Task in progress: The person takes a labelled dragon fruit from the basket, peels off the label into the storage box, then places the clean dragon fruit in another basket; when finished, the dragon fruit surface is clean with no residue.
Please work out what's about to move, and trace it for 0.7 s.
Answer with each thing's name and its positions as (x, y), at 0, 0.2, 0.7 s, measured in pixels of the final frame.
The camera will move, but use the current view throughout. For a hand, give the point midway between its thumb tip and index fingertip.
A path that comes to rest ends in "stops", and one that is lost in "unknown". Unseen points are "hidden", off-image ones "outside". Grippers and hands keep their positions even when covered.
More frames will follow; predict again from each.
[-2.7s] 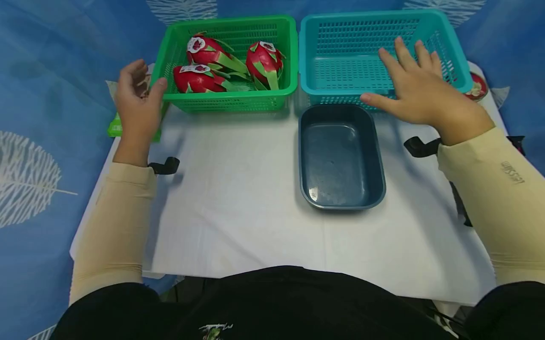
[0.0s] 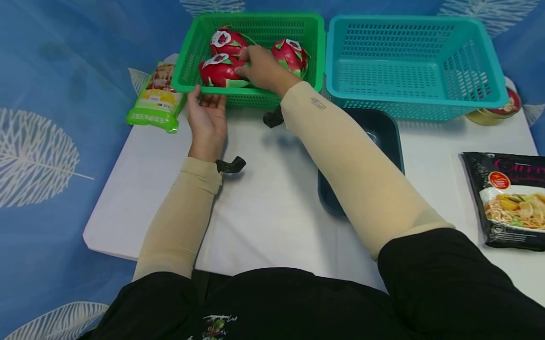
red dragon fruit: (224, 72) (225, 70) (222, 61)
white and red sticker label: (217, 59) (217, 58) (213, 43)
right hand: (238, 62) (237, 58) (237, 46)

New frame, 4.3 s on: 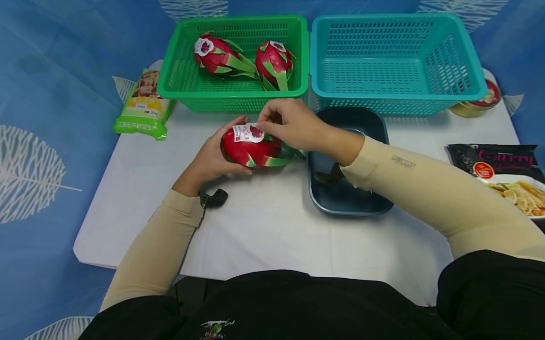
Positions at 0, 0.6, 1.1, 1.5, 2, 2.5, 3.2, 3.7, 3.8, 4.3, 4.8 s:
red dragon fruit: (254, 146) (255, 147) (255, 148) (254, 148) (255, 148) (256, 148) (255, 148) (250, 144) (249, 143) (243, 123) (296, 67)
white and red sticker label: (249, 133) (316, 119) (332, 152) stops
left hand: (249, 142) (250, 141) (250, 142) (250, 143) (251, 143) (251, 144) (252, 144) (247, 141) (246, 140) (237, 118) (292, 63)
right hand: (260, 126) (331, 113) (346, 145) (348, 141) (397, 77) (442, 95) stops

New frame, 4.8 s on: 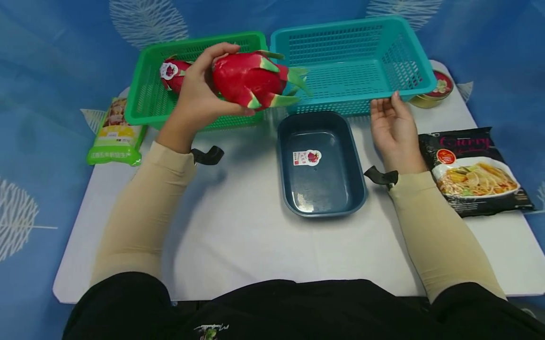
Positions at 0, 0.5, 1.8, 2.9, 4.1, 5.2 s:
red dragon fruit: (251, 80) (316, 67) (316, 88) (311, 85) (306, 84) (306, 84)
left hand: (247, 77) (315, 60) (307, 83) (301, 76) (170, 117) (171, 117)
right hand: (397, 92) (400, 94) (398, 94) (397, 95) (403, 97) (253, 58)

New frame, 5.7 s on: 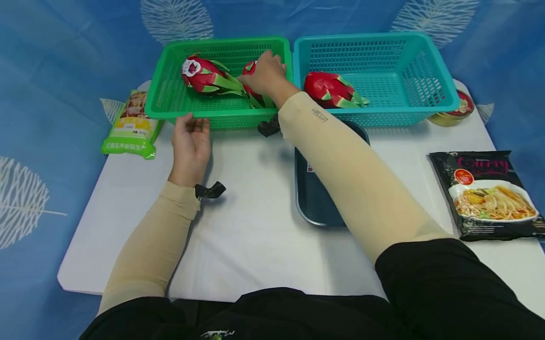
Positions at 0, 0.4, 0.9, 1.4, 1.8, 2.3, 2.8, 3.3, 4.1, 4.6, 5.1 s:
red dragon fruit: (255, 78) (256, 79) (250, 79) (247, 80) (246, 79) (224, 46) (210, 130) (234, 165) stops
white and red sticker label: (259, 66) (256, 65) (251, 65) (247, 66) (246, 64) (219, 26) (198, 116) (219, 157) (226, 160) stops
left hand: (191, 114) (192, 113) (192, 113) (193, 114) (192, 114) (192, 114) (194, 111) (192, 112) (193, 111) (226, 127) (235, 162)
right hand: (253, 62) (255, 75) (253, 80) (253, 74) (248, 73) (229, 45) (218, 122) (238, 160) (244, 163) stops

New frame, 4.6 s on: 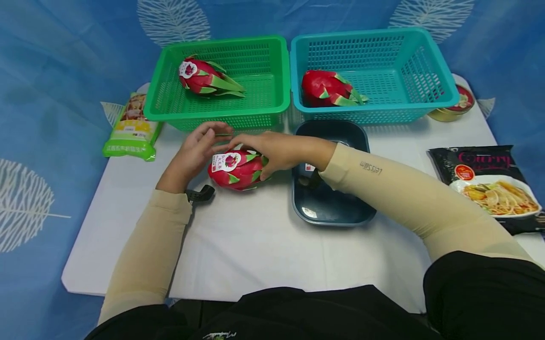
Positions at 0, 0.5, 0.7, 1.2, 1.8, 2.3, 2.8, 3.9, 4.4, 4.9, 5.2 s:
white and red sticker label: (226, 161) (226, 160) (226, 159) (226, 160) (224, 160) (269, 139) (320, 177) (311, 186) stops
left hand: (224, 128) (234, 163) (235, 163) (236, 164) (236, 165) (235, 163) (236, 162) (237, 162) (236, 163) (236, 162) (227, 160)
right hand: (246, 164) (247, 163) (249, 160) (239, 155) (230, 158) (284, 134) (333, 172) (370, 125) (414, 105) stops

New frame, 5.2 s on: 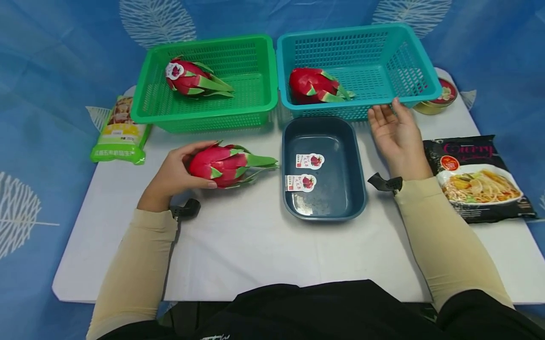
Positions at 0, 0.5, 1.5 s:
red dragon fruit: (221, 165) (225, 97) hidden
left hand: (217, 160) (219, 92) unknown

